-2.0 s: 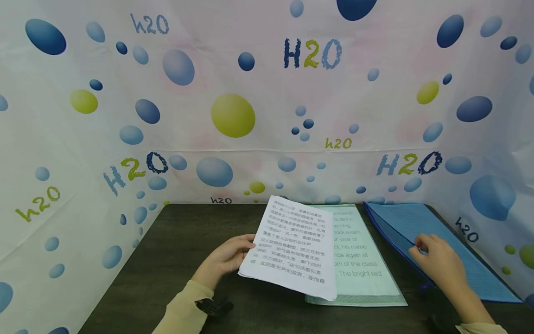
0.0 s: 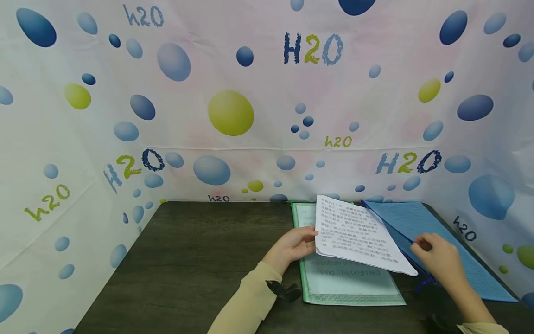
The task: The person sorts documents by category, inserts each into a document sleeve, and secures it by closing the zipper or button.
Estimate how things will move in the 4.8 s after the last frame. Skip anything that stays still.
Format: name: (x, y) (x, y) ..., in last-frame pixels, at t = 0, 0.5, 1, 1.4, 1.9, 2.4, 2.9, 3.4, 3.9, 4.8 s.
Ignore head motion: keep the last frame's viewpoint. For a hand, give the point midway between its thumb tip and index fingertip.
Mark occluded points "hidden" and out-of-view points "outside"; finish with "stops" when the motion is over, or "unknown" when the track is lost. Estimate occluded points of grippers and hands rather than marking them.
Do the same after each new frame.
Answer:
white sheets with Chinese text: (357, 235) (364, 232) (371, 234) (375, 234) (381, 234) (385, 234) (391, 236) (395, 234) (399, 234) (410, 233)
left hand: (322, 229) (329, 229) (339, 230) (347, 232) (355, 235) (362, 236) (371, 237) (380, 235) (387, 237) (391, 241)

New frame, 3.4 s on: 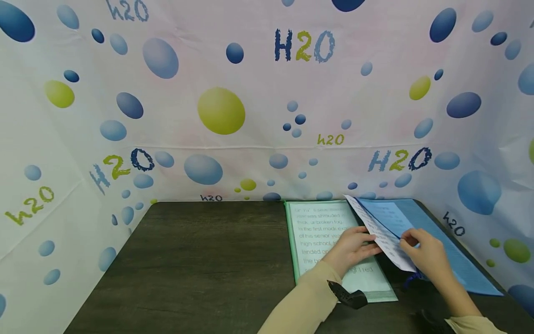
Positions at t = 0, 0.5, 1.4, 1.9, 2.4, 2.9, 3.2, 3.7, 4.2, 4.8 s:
white sheets with Chinese text: (387, 232) (391, 232) (401, 230) (402, 227) (405, 226) stops
left hand: (372, 233) (379, 234) (383, 238) (388, 241) (386, 241) (380, 242) (384, 246) (397, 259) (406, 265) (412, 282)

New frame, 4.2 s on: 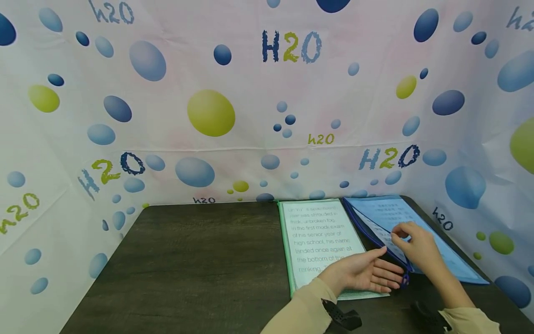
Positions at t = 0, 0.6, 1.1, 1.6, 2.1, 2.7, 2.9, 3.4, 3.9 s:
left hand: (396, 260) (402, 277) (402, 277) (401, 275) (398, 271) (395, 268) (394, 268) (394, 264) (388, 255)
right hand: (393, 236) (385, 240) (407, 241) (443, 254) (426, 270) (409, 267) (408, 268) unknown

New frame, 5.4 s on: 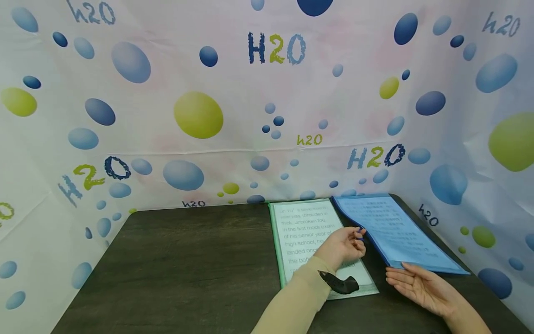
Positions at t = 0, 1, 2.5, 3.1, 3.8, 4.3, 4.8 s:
left hand: (362, 230) (353, 216) (338, 202) (338, 202) (334, 198) (334, 201) (335, 207)
right hand: (400, 268) (400, 268) (399, 269) (406, 269) (413, 271) unknown

